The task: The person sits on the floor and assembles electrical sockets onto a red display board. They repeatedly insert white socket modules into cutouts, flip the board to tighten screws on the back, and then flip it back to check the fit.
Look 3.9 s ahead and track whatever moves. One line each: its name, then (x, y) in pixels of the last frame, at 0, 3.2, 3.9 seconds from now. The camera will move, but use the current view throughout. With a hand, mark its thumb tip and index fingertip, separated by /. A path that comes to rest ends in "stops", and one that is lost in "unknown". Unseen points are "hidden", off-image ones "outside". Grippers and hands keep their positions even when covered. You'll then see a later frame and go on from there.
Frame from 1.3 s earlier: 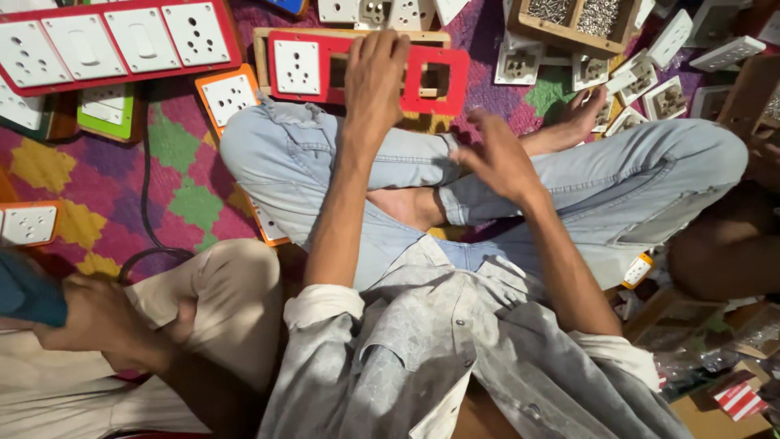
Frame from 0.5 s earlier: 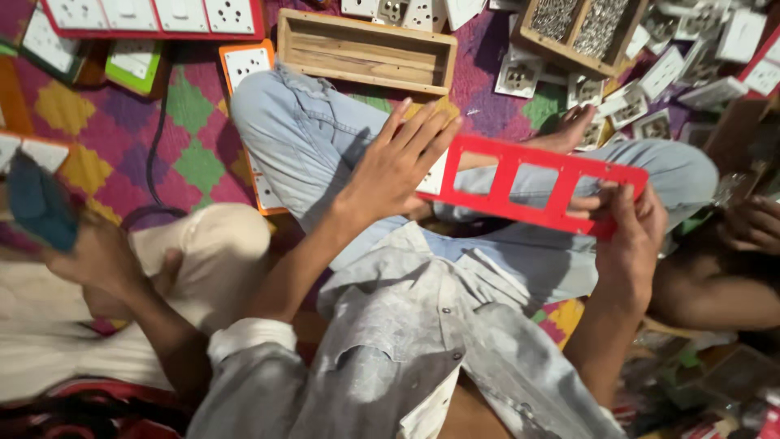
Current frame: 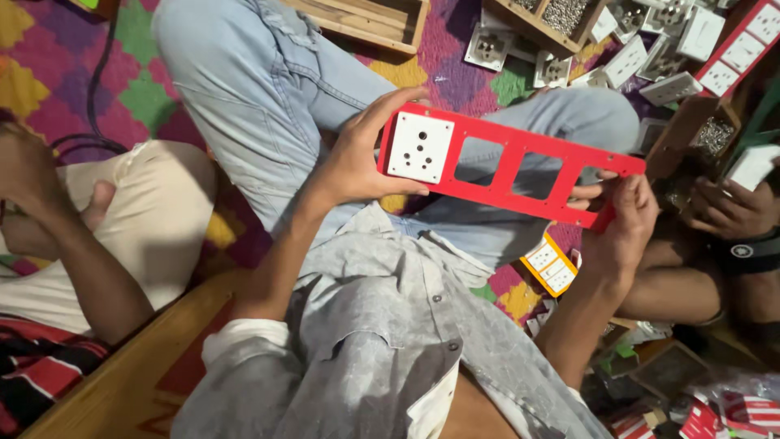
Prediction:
left hand: (425, 194)/(414, 81) (450, 162)/(434, 127) (463, 172)/(446, 137)

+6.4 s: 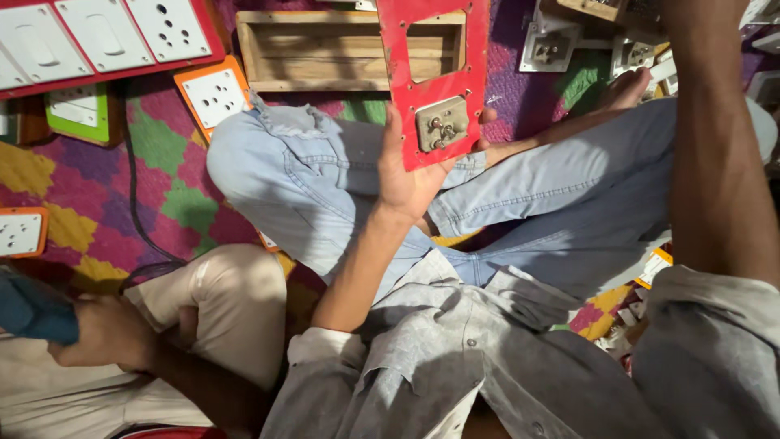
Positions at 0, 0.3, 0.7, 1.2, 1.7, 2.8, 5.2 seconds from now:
red display board with white socket: (433, 12) (446, 7) (469, 26) (481, 30) (474, 31) (475, 36) (471, 64)
left hand: (382, 107)/(458, 90) (393, 102)/(467, 84) (418, 110)/(478, 92) (425, 118)/(481, 103) (418, 114)/(480, 100) (416, 119)/(480, 104) (491, 160)/(489, 130)

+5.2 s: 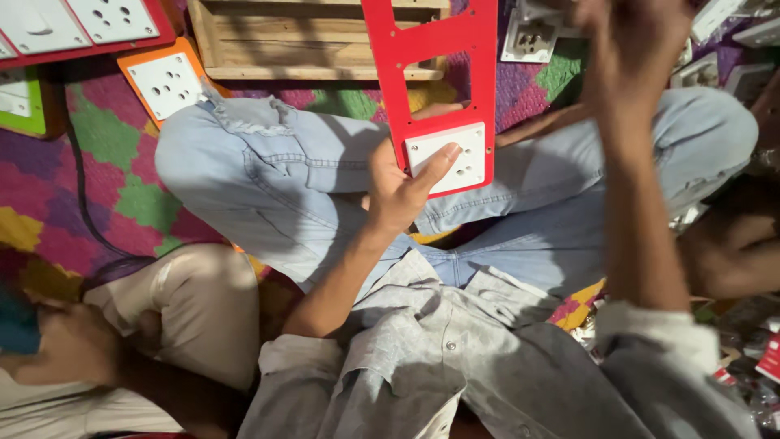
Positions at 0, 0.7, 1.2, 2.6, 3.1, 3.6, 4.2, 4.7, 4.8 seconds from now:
red display board with white socket: (431, 39) (442, 58) (409, 46) (381, 81) (394, 123) (401, 127) (404, 134) stops
left hand: (455, 149)/(453, 116) (458, 152)/(453, 117) (449, 149)/(431, 106) (340, 126)/(391, 1) (342, 98)/(411, 56) (352, 105)/(431, 75) (352, 118)/(429, 88) (354, 119)/(423, 79) (354, 117)/(432, 92)
right hand: outside/(587, 9) (478, 123)/(503, 127) (492, 132)/(482, 150) unknown

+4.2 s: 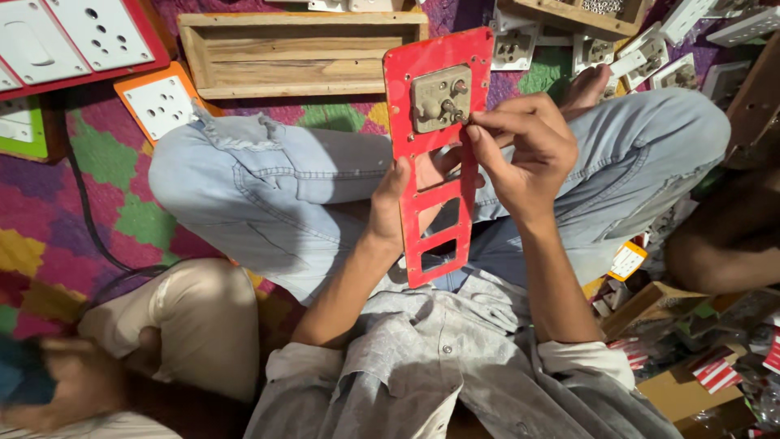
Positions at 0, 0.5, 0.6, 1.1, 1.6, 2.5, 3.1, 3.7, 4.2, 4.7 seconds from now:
red display board with white socket: (439, 171) (439, 172) (438, 172) (430, 171) (427, 171) (426, 167) (456, 176) (418, 223) (426, 213) (423, 209)
left hand: (396, 161)/(458, 128) (397, 162)/(452, 121) (397, 160)/(461, 132) (383, 154)/(439, 120) (379, 150)/(435, 110) (378, 146)/(444, 113) (432, 150)/(405, 83) (401, 144)/(404, 129) (421, 150)/(422, 110) (421, 150)/(417, 107)
right hand: (473, 128)/(482, 114) (472, 123)/(482, 113) (467, 123)/(483, 115) (451, 148)/(477, 129) (448, 148)/(468, 113) (445, 136)/(471, 103) (488, 150)/(460, 145) (460, 171)/(480, 174) unknown

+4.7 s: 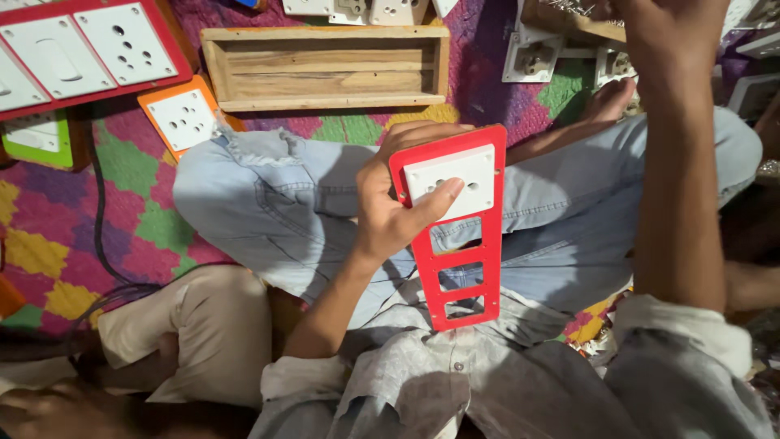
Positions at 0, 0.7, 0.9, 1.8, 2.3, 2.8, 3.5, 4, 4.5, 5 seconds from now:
red display board with white socket: (457, 241) (452, 240) (448, 245) (449, 242) (449, 241) (451, 240) (401, 239) (272, 161) (272, 165) (283, 163)
left hand: (456, 184)/(455, 143) (458, 182)/(450, 135) (457, 181)/(447, 137) (453, 177)/(450, 135) (454, 174)/(447, 130) (479, 218)/(467, 126) (408, 148)/(372, 70) (350, 116)/(418, 82) (355, 120)/(429, 95) (382, 126)/(420, 108)
right hand: outside (476, 152)/(504, 144) (465, 157)/(496, 116) (489, 151)/(495, 112) (485, 141)/(495, 110) (487, 147)/(512, 105) unknown

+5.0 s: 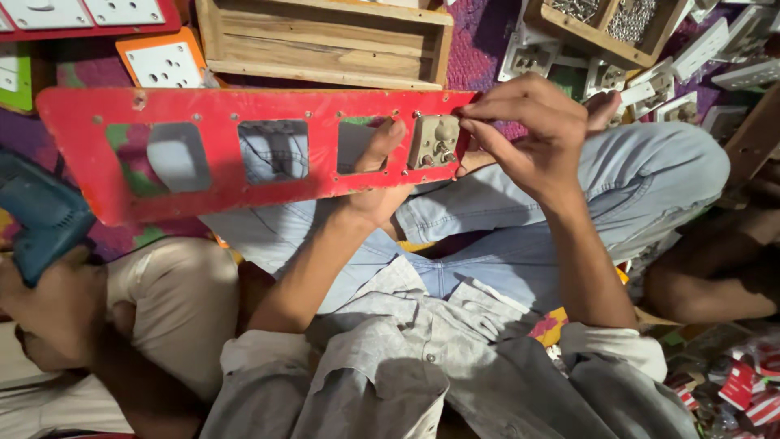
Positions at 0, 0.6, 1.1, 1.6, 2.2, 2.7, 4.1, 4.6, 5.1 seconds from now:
red display board with white socket: (292, 149) (285, 134) (285, 125) (284, 118) (285, 115) (278, 114) (383, 9) (377, 25) (379, 21)
left hand: (395, 124)/(432, 112) (384, 116)/(440, 114) (376, 111)/(438, 104) (374, 107)/(434, 102) (368, 106)/(429, 101) (366, 103)/(427, 98) (416, 131)/(414, 92) stops
right hand: (469, 121)/(474, 105) (456, 119)/(464, 104) (459, 129)/(455, 105) (472, 119)/(457, 105) (469, 117)/(458, 107) (464, 113)/(470, 109) unknown

